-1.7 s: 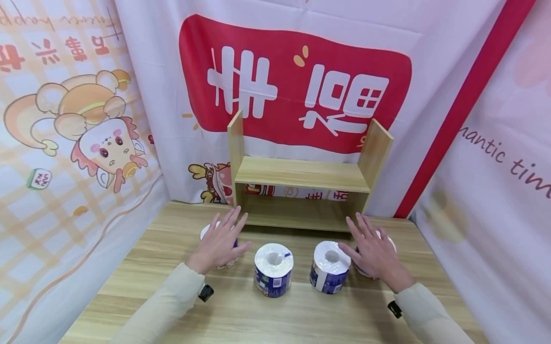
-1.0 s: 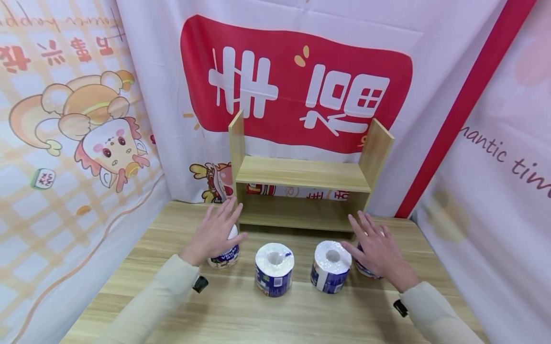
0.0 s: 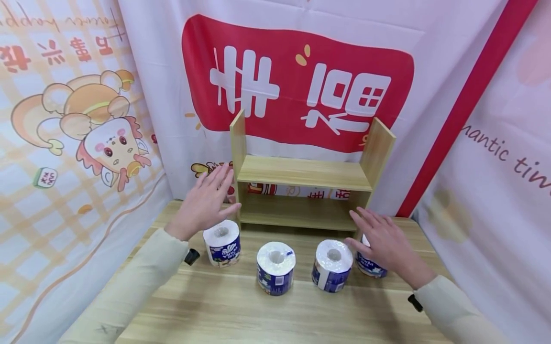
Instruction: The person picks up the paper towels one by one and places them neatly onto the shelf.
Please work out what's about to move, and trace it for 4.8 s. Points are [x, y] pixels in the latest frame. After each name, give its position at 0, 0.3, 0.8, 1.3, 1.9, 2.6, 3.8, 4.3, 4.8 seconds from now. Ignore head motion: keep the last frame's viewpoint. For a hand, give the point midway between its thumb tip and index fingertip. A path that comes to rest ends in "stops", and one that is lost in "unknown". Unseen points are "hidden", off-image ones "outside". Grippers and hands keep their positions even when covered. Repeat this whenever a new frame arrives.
left hand: [233, 188] [232, 175] [232, 152] [238, 140] [240, 135] unknown
right hand: [344, 227] [345, 228] [342, 235] [337, 241] [334, 256] [328, 265] [326, 270] stops

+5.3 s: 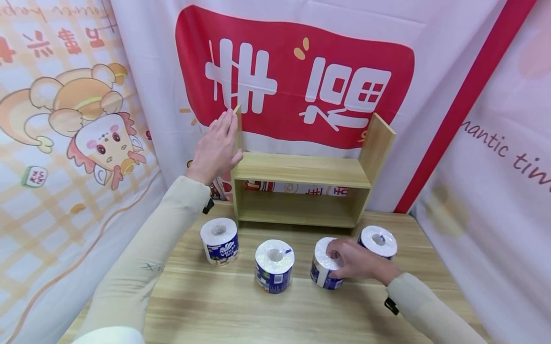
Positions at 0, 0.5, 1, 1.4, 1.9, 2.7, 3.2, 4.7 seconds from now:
blue-wrapped paper roll: [328, 264] [329, 266] [331, 261] [331, 254] [329, 238] [310, 209] [290, 194] [269, 155]
right hand: [326, 268] [327, 268] [327, 263] [327, 256] [325, 242] [308, 212] [289, 196] [269, 156]

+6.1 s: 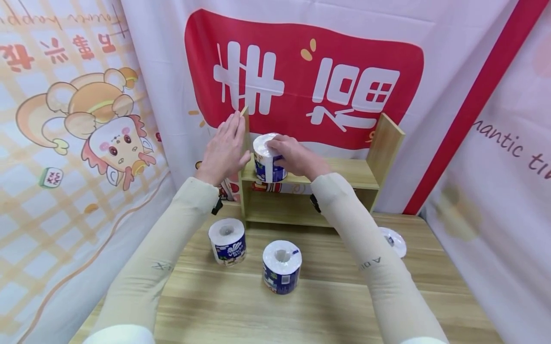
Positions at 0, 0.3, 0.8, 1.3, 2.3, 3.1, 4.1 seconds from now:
right hand: [266, 158] [266, 158] [269, 156] [279, 158] [308, 172] [354, 204] [382, 233]

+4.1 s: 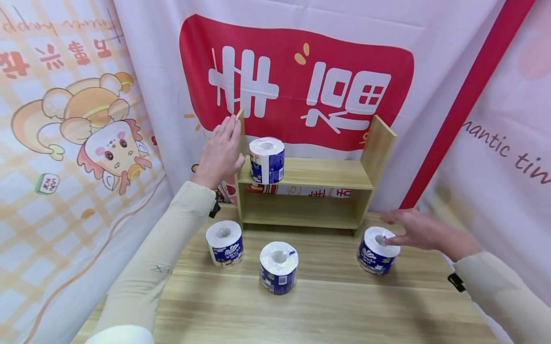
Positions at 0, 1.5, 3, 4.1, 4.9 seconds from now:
right hand: [376, 233] [376, 249] [370, 252] stops

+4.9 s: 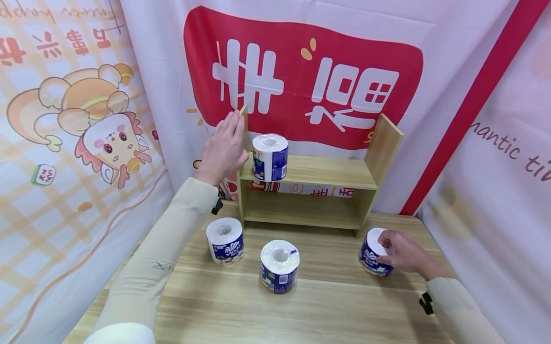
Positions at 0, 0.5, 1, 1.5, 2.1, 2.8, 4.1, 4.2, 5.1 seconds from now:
blue-wrapped paper roll: [378, 252] [378, 253] [376, 251] [377, 249] [379, 241] [378, 221] [367, 171] [366, 166] [357, 154]
right hand: [373, 253] [373, 253] [371, 251] [372, 250] [373, 241] [373, 224] [364, 176] [362, 173] [356, 161]

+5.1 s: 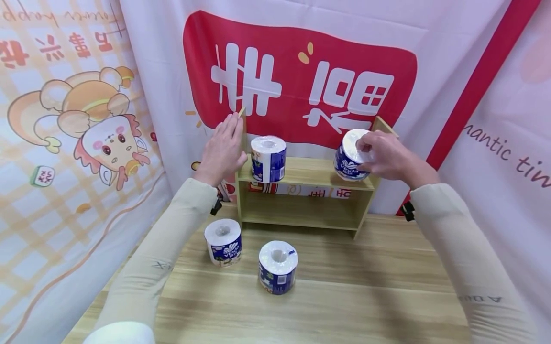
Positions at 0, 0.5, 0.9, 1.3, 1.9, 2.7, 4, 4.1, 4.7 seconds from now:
blue-wrapped paper roll: [354, 156] [351, 158] [348, 160] stops
right hand: [353, 162] [350, 164] [348, 166] [348, 166] [346, 164] [345, 162] [353, 149] [354, 148] [371, 137]

